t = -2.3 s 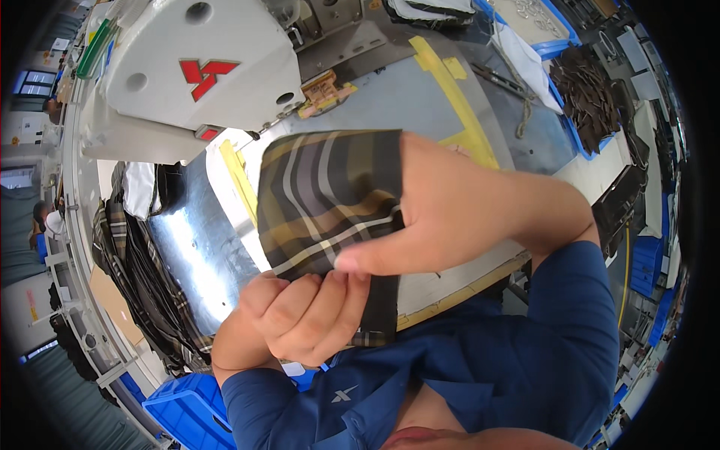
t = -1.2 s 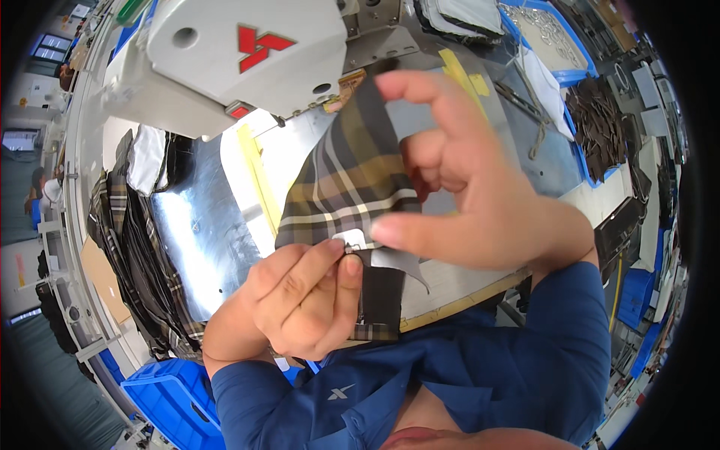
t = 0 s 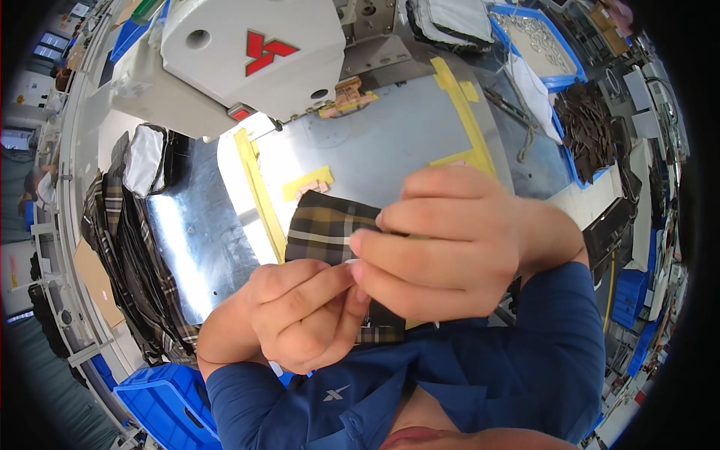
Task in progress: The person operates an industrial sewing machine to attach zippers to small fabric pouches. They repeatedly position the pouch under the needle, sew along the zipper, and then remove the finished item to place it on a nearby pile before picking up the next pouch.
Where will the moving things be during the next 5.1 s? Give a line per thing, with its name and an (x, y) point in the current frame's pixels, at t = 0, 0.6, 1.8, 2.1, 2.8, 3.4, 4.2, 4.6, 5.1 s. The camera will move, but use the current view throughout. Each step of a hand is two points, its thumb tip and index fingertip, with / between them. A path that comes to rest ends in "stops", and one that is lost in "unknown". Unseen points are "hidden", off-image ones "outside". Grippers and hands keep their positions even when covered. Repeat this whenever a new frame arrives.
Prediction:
black and plaid zippered fabric panel: (343, 253) (334, 245) (336, 267) (338, 246) (350, 242) (394, 216) (393, 203) (391, 203) (389, 212)
left hand: (353, 275)/(349, 298) (337, 267)/(341, 279) (339, 296)/(329, 302) (351, 312)/(334, 305) (354, 290)/(362, 282) (357, 163)/(324, 129) (382, 209)/(357, 132) (380, 211)/(355, 133) (377, 213)/(353, 137)
right hand: (384, 259)/(386, 254) (388, 260)/(368, 247) (393, 299)/(389, 290) (396, 287)/(395, 283) (394, 289)/(390, 278) (366, 131)/(374, 121) (367, 120)/(386, 117) (374, 143)/(378, 111) (367, 174)/(363, 136)

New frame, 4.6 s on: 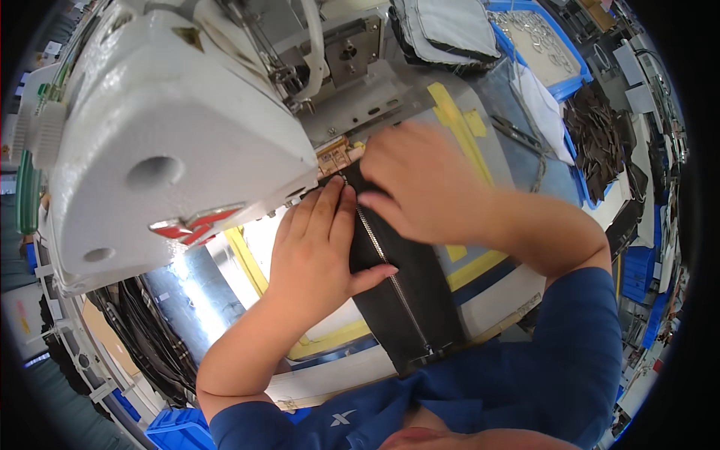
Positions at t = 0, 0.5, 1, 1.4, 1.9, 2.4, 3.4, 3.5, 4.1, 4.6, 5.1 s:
black and plaid zippered fabric panel: (394, 270) (393, 277) (386, 274) (390, 273) (396, 275) (397, 274) (395, 276) (393, 276) (394, 275) (372, 275) (363, 282)
small brown tab: hidden hidden hidden (566, 117) (559, 89) (356, 167) hidden hidden hidden hidden hidden
left hand: (382, 270)/(347, 192) (380, 272)/(345, 196) (368, 263)/(336, 191) (365, 259)/(341, 187) (381, 262)/(361, 201) (385, 271)/(380, 231) (377, 259)/(365, 215) (373, 251)/(354, 202) (372, 251)/(342, 198) (361, 246)/(321, 197) (354, 248)/(317, 202)
right hand: (369, 203)/(371, 165) (365, 238)/(356, 194) (442, 144)/(448, 122) (567, 123)/(567, 112) (564, 95)/(558, 83) (373, 182)/(359, 171) (374, 202)/(357, 185) (373, 202)/(358, 185) (371, 201)/(370, 191) (354, 200)/(340, 186) (352, 209)/(335, 192)

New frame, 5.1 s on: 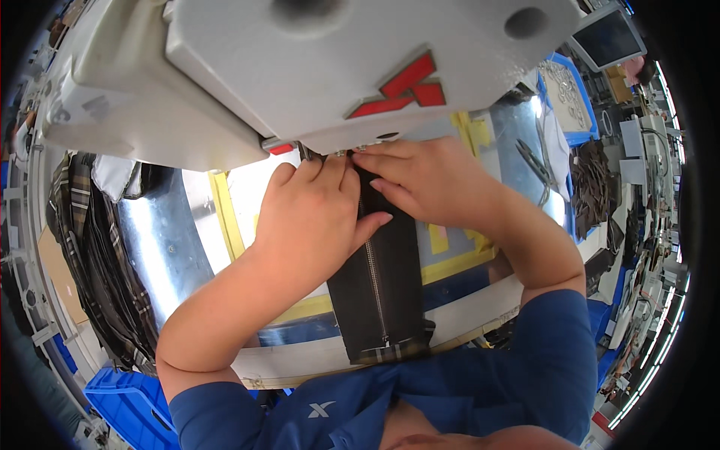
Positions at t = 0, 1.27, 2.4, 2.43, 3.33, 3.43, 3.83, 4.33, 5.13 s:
black and plaid zippered fabric panel: (375, 259) (396, 254) (405, 258) (404, 259) (409, 255) (409, 254) (409, 251) (405, 248) (380, 253)
left hand: (372, 222)/(348, 167) (372, 235)/(369, 165) (387, 240)/(385, 181) (388, 240)/(386, 180) (389, 244)/(382, 170) (390, 244)/(383, 169) (387, 241)/(382, 169) (380, 231)/(378, 166) (374, 221)/(347, 158)
right hand: (381, 183)/(367, 162) (409, 187)/(392, 163) (423, 154)/(414, 147) (416, 159)/(406, 154) (392, 148)/(397, 142) (394, 145)/(395, 140) (410, 177)/(397, 154) (405, 170)/(399, 159) (380, 165)/(374, 156)

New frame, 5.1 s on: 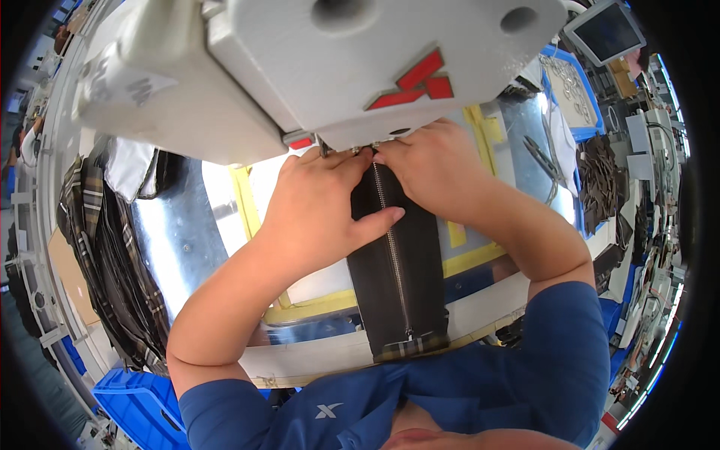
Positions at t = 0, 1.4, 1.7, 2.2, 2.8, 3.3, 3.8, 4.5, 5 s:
small white-lined zippered pouch: (135, 169) (135, 169) (135, 169) (135, 169) hidden hidden hidden (134, 146) (142, 154)
left hand: (389, 218)/(361, 157) (394, 251)/(358, 157) (394, 251)/(356, 155) (394, 243)/(357, 148) (398, 247)/(358, 152) (393, 249)/(358, 153) (390, 244)/(360, 153) (162, 163)/(152, 154) (121, 195)/(120, 203)
right hand: (393, 163)/(387, 155) (379, 214)/(382, 151) (377, 222)/(383, 150) (374, 211)/(380, 143) (376, 217)/(382, 145) (374, 218)/(379, 146) (374, 216)/(376, 148) (370, 219)/(376, 160) (369, 225)/(371, 168)

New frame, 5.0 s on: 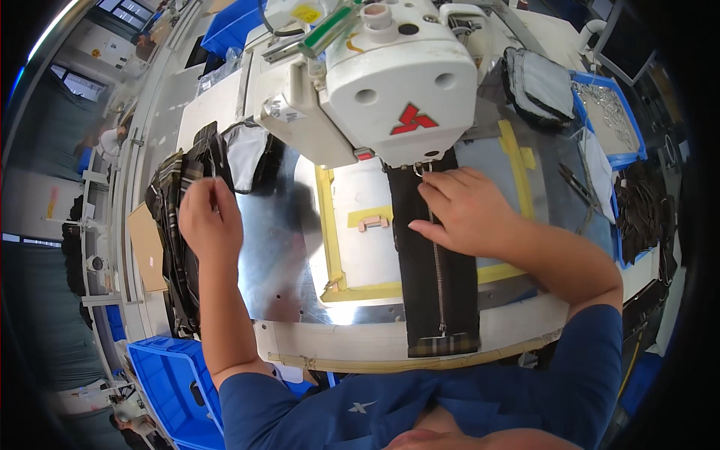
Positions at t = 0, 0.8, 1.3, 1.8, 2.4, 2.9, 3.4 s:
black and plaid zippered fabric panel: (436, 256) (443, 290) stops
small white-lined zippered pouch: (248, 157) (434, 242) (433, 247) (434, 251) stops
left hand: (226, 184)/(224, 189) (403, 211)/(408, 196) (410, 227)/(413, 210) (413, 227)/(416, 214) (414, 226)/(417, 215) (411, 227)/(414, 219) (410, 215)/(404, 212)
right hand: (417, 233)/(423, 189) (444, 214)/(437, 196) (450, 223)/(442, 214) (448, 224)/(442, 216) (438, 224)/(435, 213) (440, 223)/(434, 216) (436, 212)/(436, 207)

